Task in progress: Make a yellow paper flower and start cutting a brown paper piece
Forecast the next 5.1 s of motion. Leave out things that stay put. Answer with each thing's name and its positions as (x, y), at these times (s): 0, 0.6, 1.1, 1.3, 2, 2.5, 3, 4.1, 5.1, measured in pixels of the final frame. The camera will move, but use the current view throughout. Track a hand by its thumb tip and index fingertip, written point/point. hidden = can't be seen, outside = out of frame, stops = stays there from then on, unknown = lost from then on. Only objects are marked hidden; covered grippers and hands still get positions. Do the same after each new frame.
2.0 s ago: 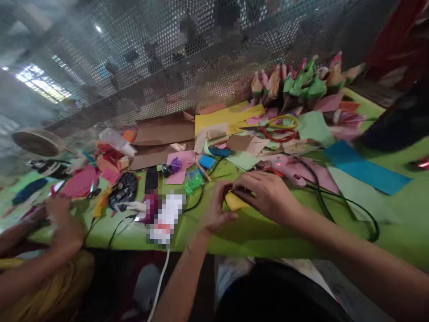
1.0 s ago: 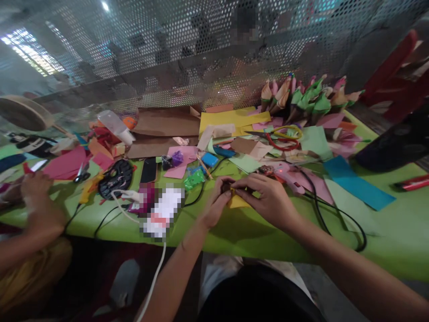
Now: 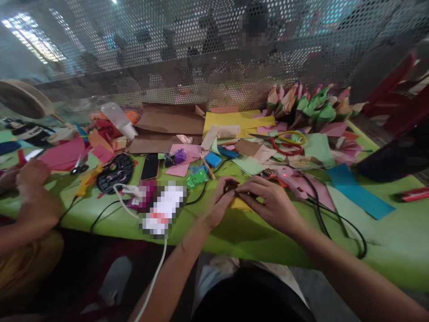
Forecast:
yellow paper flower: (239, 201) (237, 197) (237, 196) (237, 197) (236, 197) (234, 193) (234, 192) (236, 199) (236, 204)
pink hot glue gun: (290, 178) (290, 178) (290, 178) (290, 178) (290, 178) (284, 174) (291, 170) (288, 171) (272, 177)
left hand: (235, 190)/(236, 185) (232, 188)/(233, 180) (234, 188)/(234, 180) (233, 187)/(235, 180) (233, 189)/(234, 181) (229, 186)/(230, 178) (227, 185)/(227, 181) (230, 189)/(233, 186) (234, 195)/(238, 185)
right hand: (240, 192)/(234, 196) (280, 174)/(279, 174) (247, 198)/(233, 192) (248, 197)/(232, 191) (253, 195)/(243, 186) (287, 188)/(289, 180) (290, 184)/(287, 172) (287, 187)/(288, 178) (272, 193)/(280, 187)

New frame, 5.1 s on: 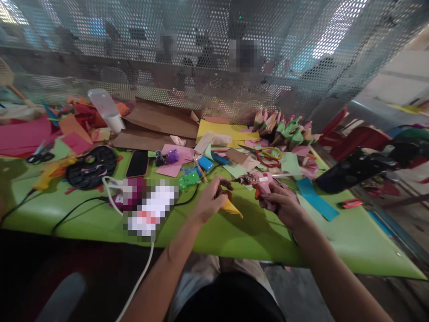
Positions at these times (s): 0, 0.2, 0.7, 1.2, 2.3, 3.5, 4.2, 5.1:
pink hot glue gun: (260, 182) (261, 182) (261, 182) (270, 180) (263, 174) (255, 188) (256, 191) (255, 193)
left hand: (227, 197)/(230, 188) (225, 195)/(224, 187) (225, 197)/(230, 192) (222, 194)/(228, 185) (221, 190)/(220, 187) stops
right hand: (260, 196)/(265, 192) (261, 196)/(265, 191) (259, 196)/(263, 192) (265, 190)/(269, 185) (254, 191)/(255, 192) (253, 196)/(256, 201) stops

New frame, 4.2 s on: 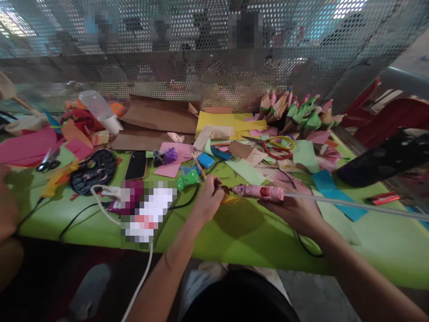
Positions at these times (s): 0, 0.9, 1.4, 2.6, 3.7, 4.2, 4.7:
pink hot glue gun: (260, 191) (259, 193) (259, 193) (260, 191) (258, 189) (259, 189) (284, 172)
right hand: (259, 198)/(262, 202) (262, 199)/(262, 202) (260, 198)/(261, 202) (261, 196)/(268, 203) (260, 195)/(267, 201) (260, 195)/(265, 201) (275, 185)/(282, 193)

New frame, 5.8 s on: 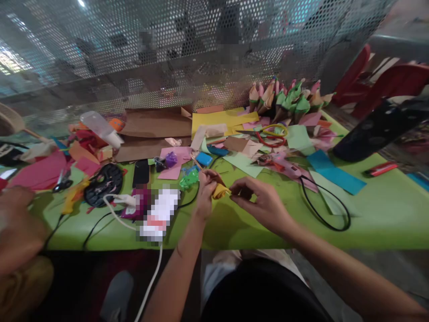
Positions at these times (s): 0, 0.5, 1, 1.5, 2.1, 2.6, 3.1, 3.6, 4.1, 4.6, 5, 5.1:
yellow paper flower: (220, 191) (215, 186) (220, 187) (225, 190) (233, 193) (234, 196) (234, 196) (234, 196) (233, 196) (236, 196) (238, 193) (237, 192)
left hand: (219, 182)/(214, 178) (216, 182)/(213, 177) (219, 181)/(214, 178) (218, 182)/(212, 179) (224, 185)/(222, 180) (227, 186)/(224, 182) (228, 186)/(227, 186) (227, 186)/(227, 187) (227, 187)/(227, 188) (229, 187)/(228, 187) (238, 194)/(232, 182) (243, 200)/(234, 180)
right hand: (233, 195)/(231, 194) (227, 189)/(220, 191) (228, 189)/(221, 191) (231, 192)/(231, 190) (237, 192)/(232, 191) (235, 188)/(236, 194) (236, 188)/(238, 192) (238, 187)/(239, 190) (238, 186)/(238, 187) (233, 185)/(234, 189) (236, 183)/(236, 187) (237, 183)/(237, 186)

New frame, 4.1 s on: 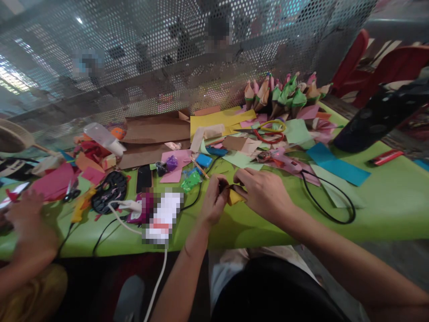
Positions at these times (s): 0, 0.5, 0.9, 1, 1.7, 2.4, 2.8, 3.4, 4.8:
yellow paper flower: (234, 195) (237, 195) (238, 192) (237, 191) (226, 184) (228, 180) (230, 171) stops
left hand: (227, 187)/(227, 187) (229, 187)/(229, 187) (238, 193)/(232, 182) (242, 199)/(233, 180) (220, 182)/(226, 181) unknown
right hand: (238, 185)/(238, 186) (233, 184)/(234, 189) (236, 182)/(236, 186) (237, 182)/(237, 185) (237, 177)/(233, 180) (239, 182)/(233, 181) (240, 177)/(233, 178) (240, 178)/(236, 182) (241, 176)/(237, 178)

